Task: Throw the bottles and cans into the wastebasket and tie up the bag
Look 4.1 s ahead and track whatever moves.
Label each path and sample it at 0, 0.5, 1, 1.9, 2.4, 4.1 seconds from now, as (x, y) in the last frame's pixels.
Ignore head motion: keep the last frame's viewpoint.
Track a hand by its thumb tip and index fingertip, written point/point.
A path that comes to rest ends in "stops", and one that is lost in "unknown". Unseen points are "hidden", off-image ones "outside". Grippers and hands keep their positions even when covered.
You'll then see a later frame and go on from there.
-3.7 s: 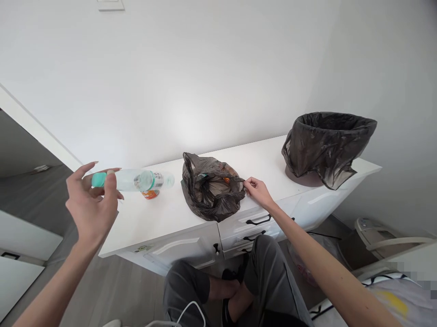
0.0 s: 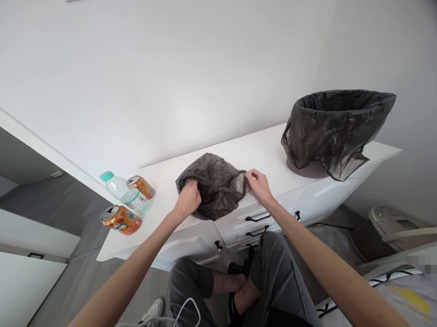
loose black plastic bag: (213, 186) (200, 179) (198, 182) (204, 188) (207, 189) (204, 196)
left hand: (196, 191)/(202, 183) (185, 181)/(178, 174) (186, 181)/(176, 177) (188, 196)/(190, 193) (201, 192)/(198, 185) (120, 170)/(116, 169)

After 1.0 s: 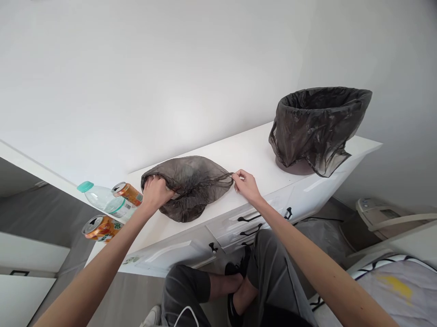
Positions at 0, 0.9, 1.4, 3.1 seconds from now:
loose black plastic bag: (188, 187) (194, 193) (196, 194) (194, 201)
left hand: (176, 186)/(166, 183) (178, 201)/(181, 198) (190, 197)/(187, 190) (95, 183)/(93, 181)

